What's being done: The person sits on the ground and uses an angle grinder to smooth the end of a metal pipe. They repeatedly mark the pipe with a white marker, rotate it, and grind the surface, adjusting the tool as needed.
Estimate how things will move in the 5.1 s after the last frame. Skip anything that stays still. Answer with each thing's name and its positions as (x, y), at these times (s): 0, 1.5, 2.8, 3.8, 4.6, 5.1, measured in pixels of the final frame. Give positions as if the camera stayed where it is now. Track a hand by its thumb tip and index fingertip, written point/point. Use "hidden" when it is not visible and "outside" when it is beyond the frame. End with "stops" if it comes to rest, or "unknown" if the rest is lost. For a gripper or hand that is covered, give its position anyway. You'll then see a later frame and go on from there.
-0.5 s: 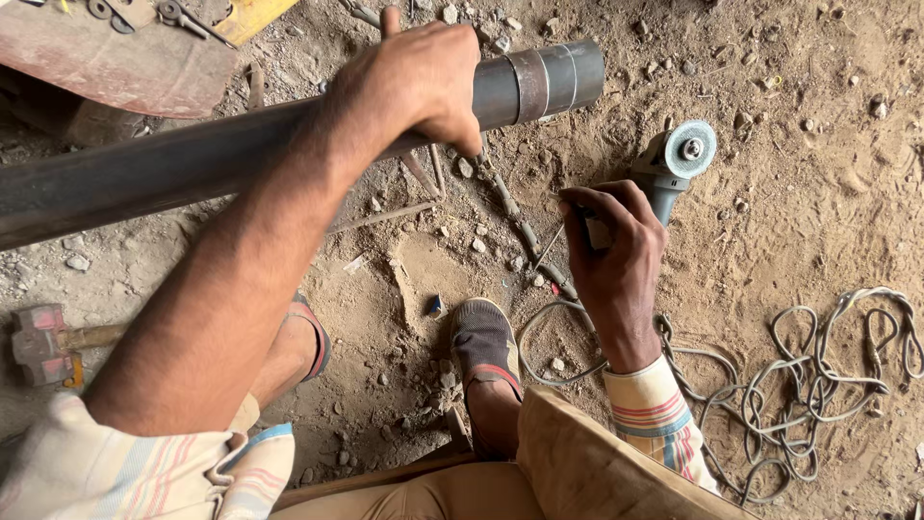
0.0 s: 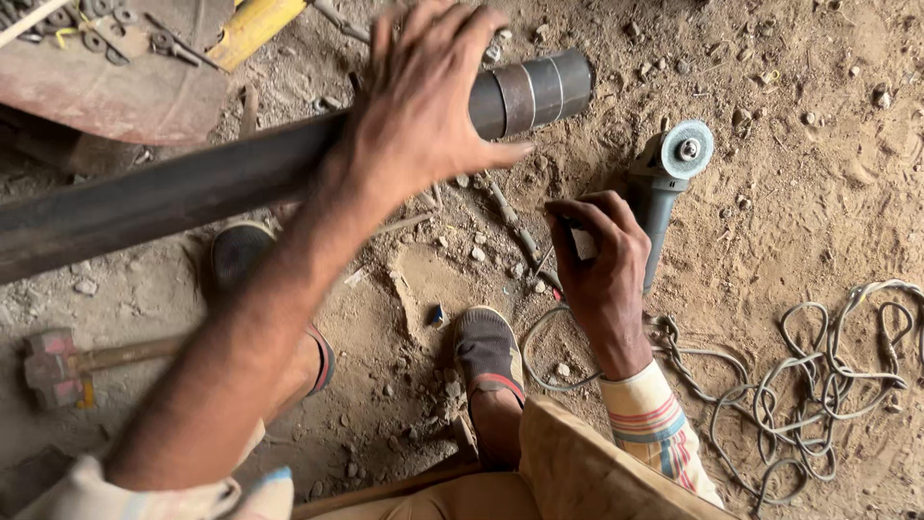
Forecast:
small white chalk marker: (550, 211) (545, 216) (519, 80) hidden hidden hidden
left hand: (508, 153)/(496, 12) (515, 131)/(505, 57) (521, 124)/(499, 22) (526, 124)/(496, 34) (516, 132)/(497, 43) (512, 135)/(499, 52)
right hand: (552, 218)/(553, 202) (546, 219)/(546, 205) (536, 80)/(535, 82) (515, 104)/(514, 101) (512, 134)/(514, 126) (511, 153)/(509, 131)

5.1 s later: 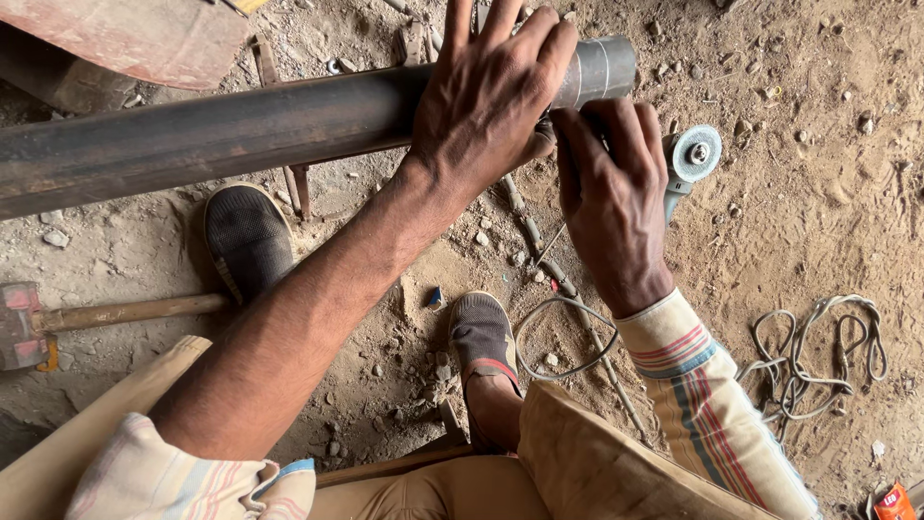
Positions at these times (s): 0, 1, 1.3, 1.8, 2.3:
left hand: (545, 118)/(551, 29) (548, 122)/(553, 4) (547, 119)/outside (551, 110)/outside (553, 110)/outside
right hand: (557, 135)/(559, 111) (561, 136)/(562, 112) (579, 92)/(578, 86) (566, 54)/(565, 45) (572, 91)/(565, 91)

